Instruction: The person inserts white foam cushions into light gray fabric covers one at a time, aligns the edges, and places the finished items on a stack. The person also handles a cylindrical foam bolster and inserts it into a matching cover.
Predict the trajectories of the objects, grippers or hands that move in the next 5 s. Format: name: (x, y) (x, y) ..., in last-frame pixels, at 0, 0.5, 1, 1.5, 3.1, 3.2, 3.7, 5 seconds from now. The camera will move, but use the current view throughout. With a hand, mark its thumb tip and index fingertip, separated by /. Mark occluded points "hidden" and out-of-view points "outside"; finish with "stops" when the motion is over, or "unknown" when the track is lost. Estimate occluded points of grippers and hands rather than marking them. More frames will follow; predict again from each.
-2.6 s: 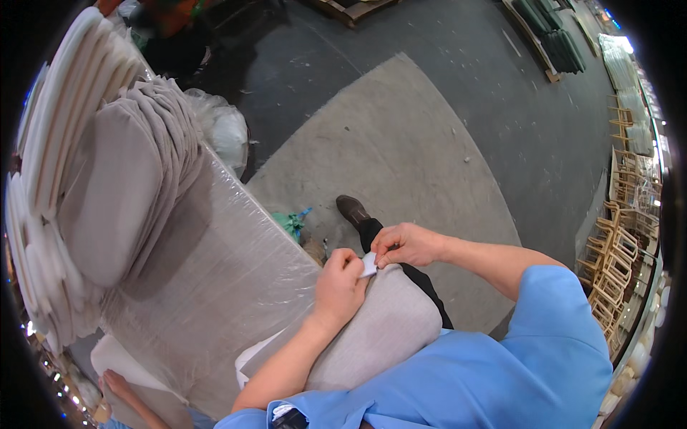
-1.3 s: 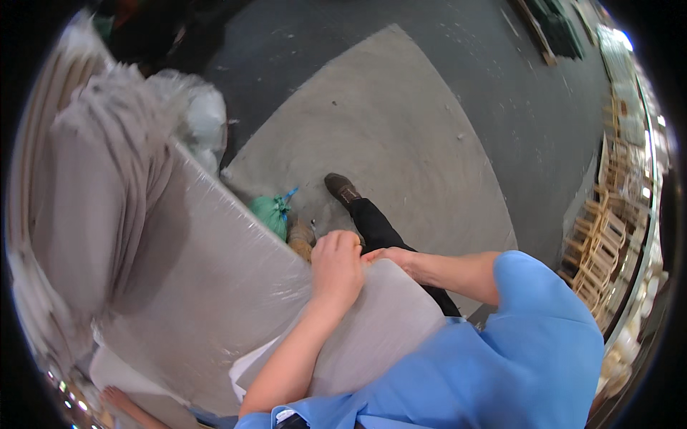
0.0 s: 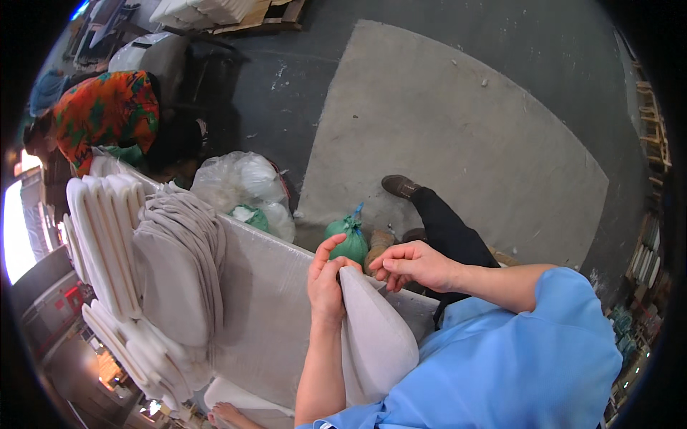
foam cushion in light gray fabric cover: (374, 338) (391, 315) (375, 275) (378, 270) (393, 303) (391, 309) (275, 370) (355, 354)
left hand: (339, 258)/(342, 236) (362, 292)/(349, 265) (331, 247)/(330, 226) (333, 244)/(337, 221) (335, 364)/(328, 352) (330, 373)/(322, 363) (330, 377)/(316, 372) (368, 394)/(315, 399)
right hand: (384, 260)/(372, 268) (369, 221)/(347, 237) (335, 171)/(311, 192) (339, 181)/(328, 188) (376, 264)/(377, 233) (377, 276)/(376, 234) (363, 305)/(336, 279) (481, 198)/(480, 205)

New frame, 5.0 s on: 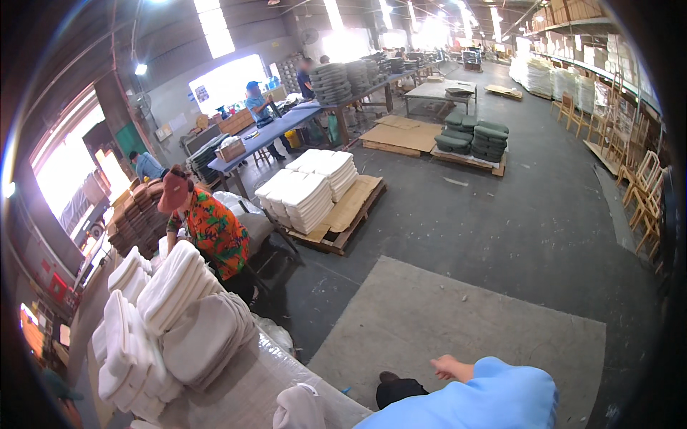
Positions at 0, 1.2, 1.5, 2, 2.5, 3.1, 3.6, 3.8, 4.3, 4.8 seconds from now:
foam cushion in light gray fabric cover: (298, 412) (293, 417) (298, 416) (291, 422) outside (310, 420) (313, 419) (313, 416) (315, 411) (312, 418)
left hand: outside outside outside outside outside outside/(275, 421) (281, 415)/(276, 405) (298, 369)/(303, 373) (324, 381)/(321, 383) (327, 385)/(323, 386)
right hand: (428, 361)/(431, 369) (449, 387)/(458, 393) (427, 397)/(442, 397) (409, 387)/(418, 385) (370, 366)/(369, 366) (326, 386)/(325, 383) (325, 383)/(325, 383) (326, 383)/(327, 383) (328, 378)/(329, 379) (328, 397)/(331, 389)

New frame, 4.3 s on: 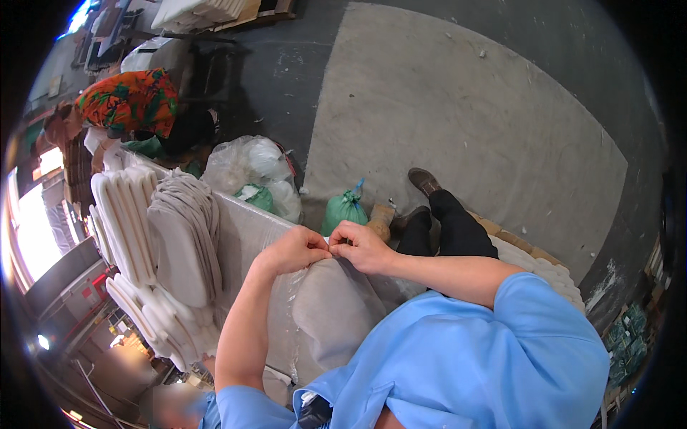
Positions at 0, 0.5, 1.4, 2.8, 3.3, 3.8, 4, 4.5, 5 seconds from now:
foam cushion in light gray fabric cover: (335, 311) (336, 303) (342, 265) (355, 261) (361, 284) (397, 264) (396, 269) (394, 269) (403, 263)
left hand: (328, 257)/(325, 256) (335, 253)/(331, 251) (352, 234)/(339, 231) (340, 211)/(341, 225) (338, 215)/(341, 226) (369, 194)/(369, 205) (375, 195)/(371, 208) (366, 197)/(365, 218) (351, 198)/(359, 215)
right hand: (332, 250)/(334, 249) (342, 264)/(343, 243) (348, 227)/(343, 233) (354, 212)/(351, 224) (348, 210)/(346, 222) (375, 191)/(372, 206) (379, 186)/(374, 209) (373, 176)/(378, 200) (353, 194)/(361, 206)

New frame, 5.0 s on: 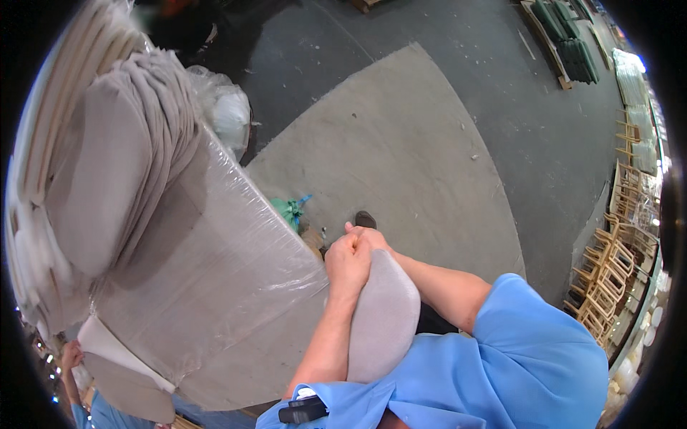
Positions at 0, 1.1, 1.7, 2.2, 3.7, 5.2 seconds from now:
foam cushion in light gray fabric cover: (383, 315) (393, 306) (391, 311) (364, 321) (427, 363) (361, 340)
small white foam scrap: hidden hidden hidden hidden (427, 295) (418, 211)
left hand: (364, 233)/(358, 253) (371, 229)/(364, 244) (376, 239)/(371, 246) (388, 235)/(378, 256) (436, 306)/(389, 299) (313, 305)/(290, 301)
right hand: (343, 222)/(345, 238) (348, 222)/(346, 239) (376, 210)/(363, 221) (382, 253)/(377, 259) (460, 292)/(425, 263) (427, 210)/(424, 209)

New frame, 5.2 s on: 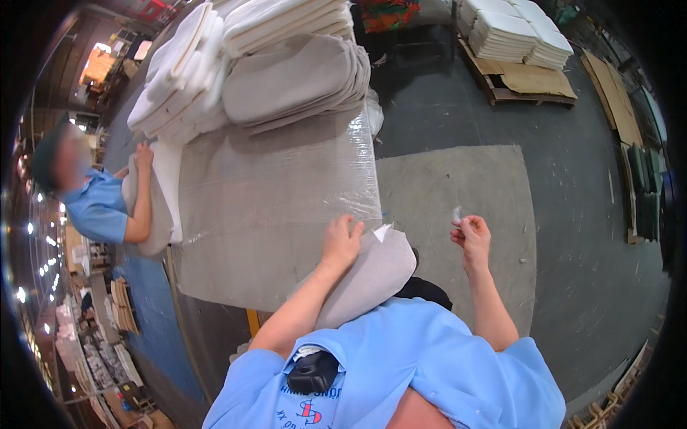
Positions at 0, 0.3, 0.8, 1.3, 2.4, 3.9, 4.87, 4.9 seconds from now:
foam cushion in light gray fabric cover: (367, 279) (354, 289) (321, 299) (333, 283) (361, 282) (357, 279) (290, 233) (290, 233)
small white foam scrap: (457, 217) (355, 224) (235, 314) hidden hidden hidden hidden hidden
left hand: (362, 222)/(348, 216) (357, 230)/(368, 226) (235, 315)/(239, 316) (294, 320)/(292, 326) (332, 243)/(327, 243) (324, 255)/(318, 263) (326, 248)/(336, 257) (325, 249)/(335, 258)
right hand: (463, 219)/(462, 218) (359, 223)/(353, 216) (397, 292)/(355, 273) (390, 268)/(360, 247) (366, 219)/(372, 216) (353, 223)/(360, 222) (342, 226)/(347, 217) (334, 233)/(340, 223)

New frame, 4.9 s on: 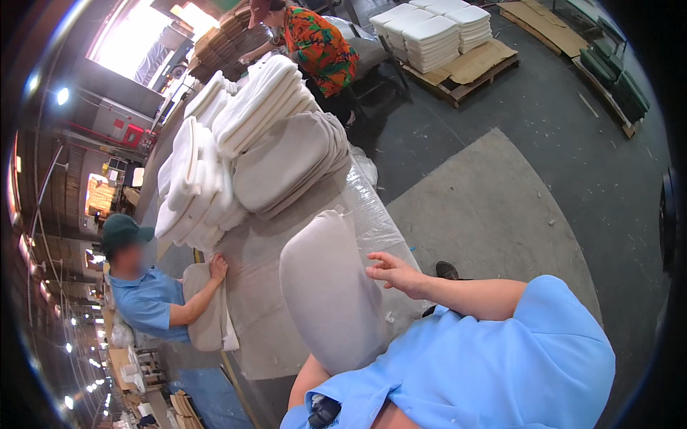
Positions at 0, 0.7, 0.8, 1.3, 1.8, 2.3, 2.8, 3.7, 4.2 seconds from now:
foam cushion in light gray fabric cover: (331, 292) (407, 289) (414, 291) (430, 293) (416, 295) (399, 299) (400, 302) (373, 280) (360, 287)
left hand: (367, 293)/(378, 297) (385, 280)/(380, 285) (388, 278)/(383, 284) (412, 256)/(404, 270) (405, 260)/(395, 271) (397, 274)/(387, 274) (393, 278)/(384, 272) (344, 266)/(329, 260) (333, 278)/(339, 283)
right hand: (366, 267)/(368, 261) (431, 268)/(423, 270) (435, 267)/(426, 269) (438, 262)/(424, 268) (438, 258)/(423, 269) (441, 252)/(425, 264) (428, 252)/(416, 264) (409, 270)/(406, 271) (385, 262)/(385, 258)

